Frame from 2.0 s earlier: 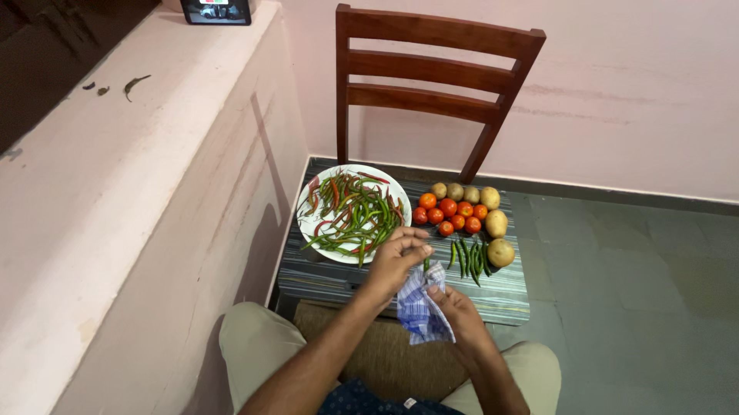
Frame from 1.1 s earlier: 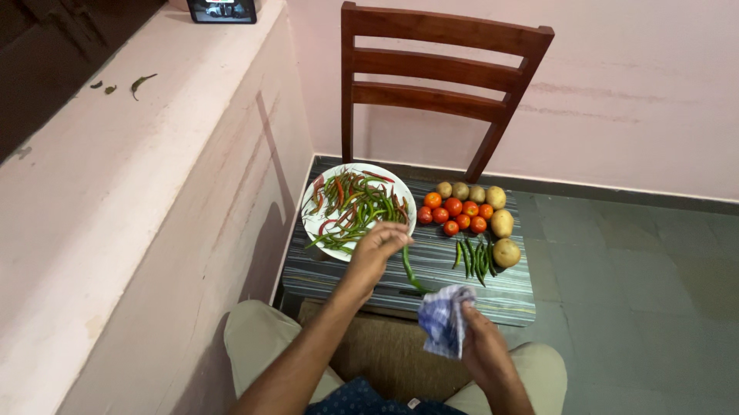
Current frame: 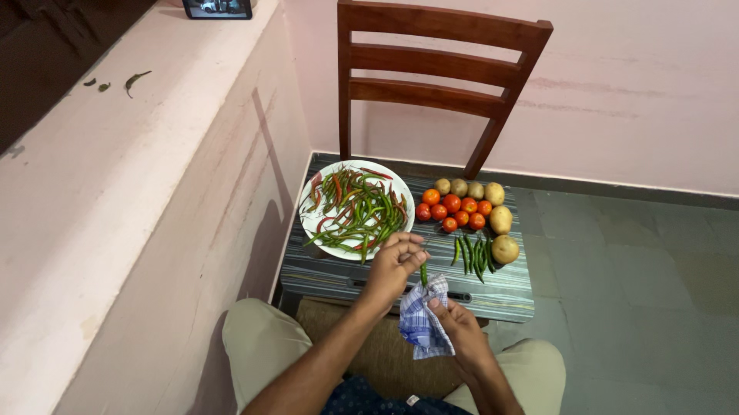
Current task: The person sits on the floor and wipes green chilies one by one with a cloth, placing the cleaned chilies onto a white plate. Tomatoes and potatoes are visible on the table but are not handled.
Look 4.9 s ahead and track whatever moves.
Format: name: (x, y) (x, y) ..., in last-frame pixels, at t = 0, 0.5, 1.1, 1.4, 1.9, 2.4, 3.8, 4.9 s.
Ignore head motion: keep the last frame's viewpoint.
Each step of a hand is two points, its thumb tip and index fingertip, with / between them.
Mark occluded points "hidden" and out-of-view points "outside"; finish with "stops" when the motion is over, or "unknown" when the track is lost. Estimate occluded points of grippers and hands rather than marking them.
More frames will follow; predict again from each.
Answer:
long green chili: (424, 278) (403, 268) (438, 325) (435, 322) (415, 286) (405, 289) hidden (392, 274)
blue and white checked cloth: (424, 318) (434, 327) (430, 308) (424, 311) (415, 324) (416, 335) (418, 309) (419, 331)
left hand: (423, 255)/(425, 256) (394, 233)/(402, 237) (439, 286)/(446, 276) (428, 280)/(431, 281) (413, 263)/(412, 268) (397, 250)/(396, 254) (418, 274)/(418, 277) (373, 240)/(374, 247)
right hand: (432, 300)/(419, 307) (453, 310)/(432, 314) (446, 293)/(430, 295) (435, 294)/(419, 296) (423, 306)/(409, 311) (423, 318)/(410, 325) (428, 294)/(414, 300) (425, 312)/(412, 321)

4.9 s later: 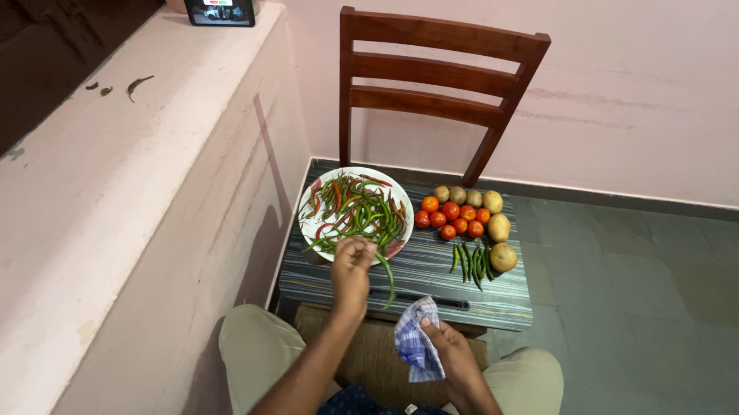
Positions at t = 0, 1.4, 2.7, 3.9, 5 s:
long green chili: (391, 281) (418, 293) (430, 324) (419, 296) (431, 328)
blue and white checked cloth: (418, 339) (419, 333) (432, 322) (417, 340) (430, 328)
left hand: (373, 247)/(374, 254) (411, 276)/(414, 280) (433, 295)/(438, 295) (407, 273)/(411, 273) (437, 299)/(442, 300)
right hand: (424, 320)/(411, 329) (431, 313)/(413, 322) (452, 309)/(434, 310) (431, 319)/(414, 323) (454, 313)/(430, 313)

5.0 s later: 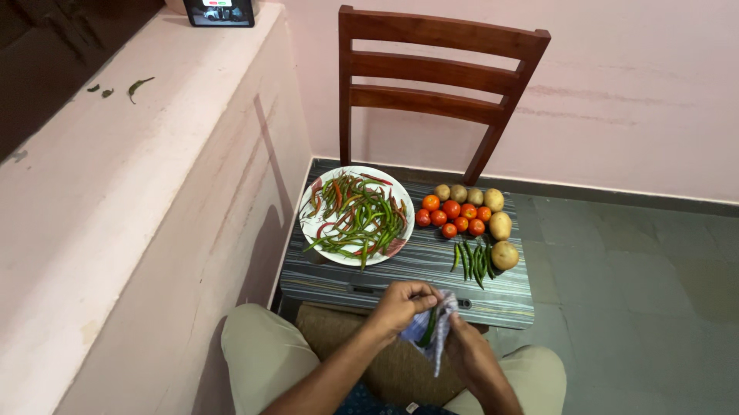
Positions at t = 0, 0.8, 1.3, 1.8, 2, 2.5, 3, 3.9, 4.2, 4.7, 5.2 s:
long green chili: (432, 327) (419, 309) (411, 298) (393, 282) (401, 322) (424, 337) (428, 351) (415, 302) (404, 287) (426, 333) (425, 340)
blue and white checked cloth: (432, 327) (419, 328) (419, 342) (439, 345) (450, 331) (423, 329) (415, 336) (416, 343) (419, 351) (430, 324) (419, 323)
left hand: (439, 298)/(444, 299) (420, 291)/(422, 292) (400, 271)/(402, 275) (384, 256)/(387, 259) (412, 293)/(411, 294) (432, 301)/(431, 299) (427, 302)/(424, 302) (419, 275)/(419, 276) (400, 257)/(401, 256) (436, 304)/(437, 297) (424, 287)/(425, 287)
right hand: (456, 312)/(432, 312) (427, 316)/(416, 314) (427, 327)/(413, 328) (460, 329)/(440, 330) (480, 315)/(451, 312) (439, 314)/(426, 313) (426, 321)/(413, 323) (422, 327)/(409, 333) (427, 335)/(413, 342) (455, 308)/(433, 308) (431, 308)/(416, 309)

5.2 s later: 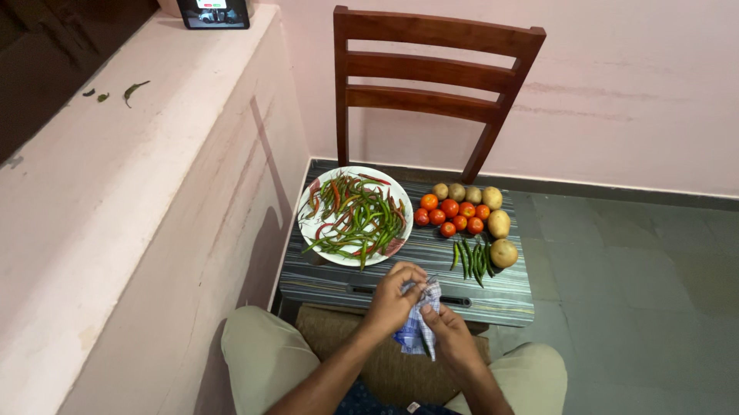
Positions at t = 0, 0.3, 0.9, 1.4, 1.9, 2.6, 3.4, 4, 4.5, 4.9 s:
long green chili: (424, 340) (418, 324) (406, 295) (396, 289) (428, 326) (419, 307) (409, 285) (428, 326) (423, 304) (419, 286)
blue and white checked cloth: (418, 323) (414, 329) (413, 338) (425, 326) (427, 315) (424, 316) (437, 334) (427, 315) (426, 314) (424, 323)
left hand: (422, 287)/(423, 286) (417, 274)/(417, 277) (397, 259)/(397, 264) (388, 251)/(393, 253) (426, 288)/(430, 282) (419, 275)/(420, 274) (393, 251)/(398, 252) (427, 292)/(432, 286) (420, 276)/(422, 277) (409, 266)/(408, 270)
right hand: (429, 308)/(415, 309) (420, 313)/(407, 317) (419, 321)/(407, 331) (452, 310)/(428, 311) (440, 296)/(423, 301) (435, 300)/(419, 308) (458, 317)/(435, 319) (441, 299)/(424, 302) (438, 300)/(421, 300) (435, 306)/(420, 312)

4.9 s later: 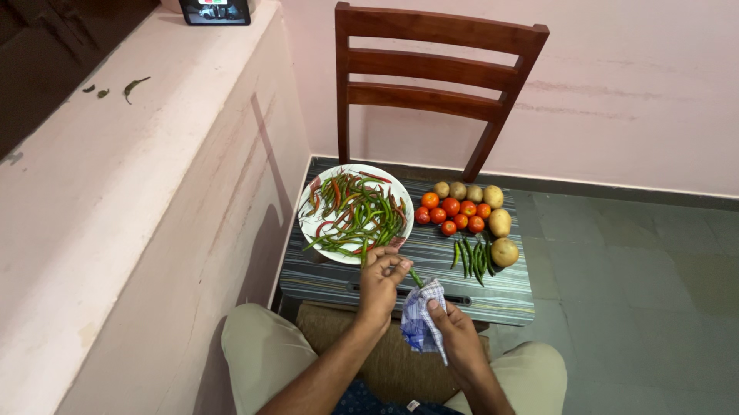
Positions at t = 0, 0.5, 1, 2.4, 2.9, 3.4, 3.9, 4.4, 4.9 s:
long green chili: (418, 282) (413, 280) (401, 283) (417, 293) (396, 275) (419, 312) (418, 301) (416, 290) (399, 277)
blue and white checked cloth: (424, 319) (423, 329) (441, 327) (419, 332) (429, 341) (425, 313) (418, 328) (420, 334) (427, 343)
left hand: (408, 262)/(408, 266) (394, 256)/(393, 261) (385, 260)/(389, 261) (410, 277)/(408, 272) (380, 251)/(378, 246) (417, 290)/(421, 285) (420, 289)/(423, 283) (407, 273)/(405, 269) (385, 255)/(383, 250)
right hand: (434, 303)/(419, 309) (433, 311)/(421, 321) (468, 310)/(441, 309) (430, 313)/(416, 324) (440, 321)/(423, 330) (452, 301)/(429, 303) (433, 308)/(417, 317) (432, 313)/(416, 324) (435, 320)/(421, 329)

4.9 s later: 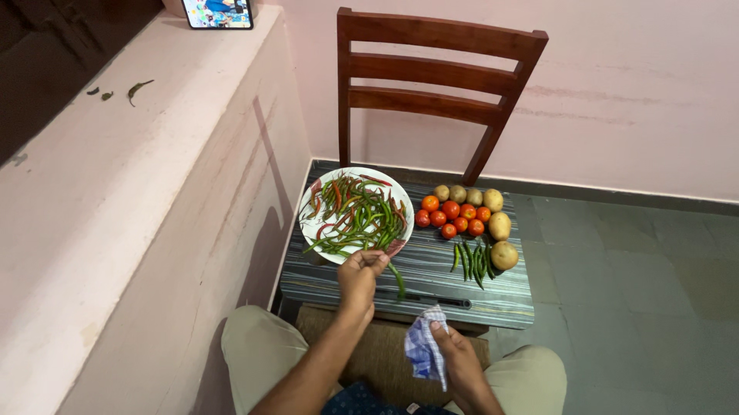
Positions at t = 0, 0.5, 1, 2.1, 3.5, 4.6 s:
long green chili: (398, 280) (424, 327) hidden (403, 295) (408, 285) (418, 327)
blue and white checked cloth: (426, 346) (424, 327) (416, 330) (434, 328) (415, 326) (417, 325)
left hand: (385, 258)/(383, 253) (425, 298)/(428, 292) (416, 289)/(416, 286) (390, 269)/(392, 263) (404, 260)/(402, 267) (424, 295)/(422, 297)
right hand: (435, 323)/(420, 332) (446, 310)/(424, 312) (427, 310)/(414, 319) (463, 311)/(437, 312) (421, 309)/(410, 314) (443, 309)/(420, 313)

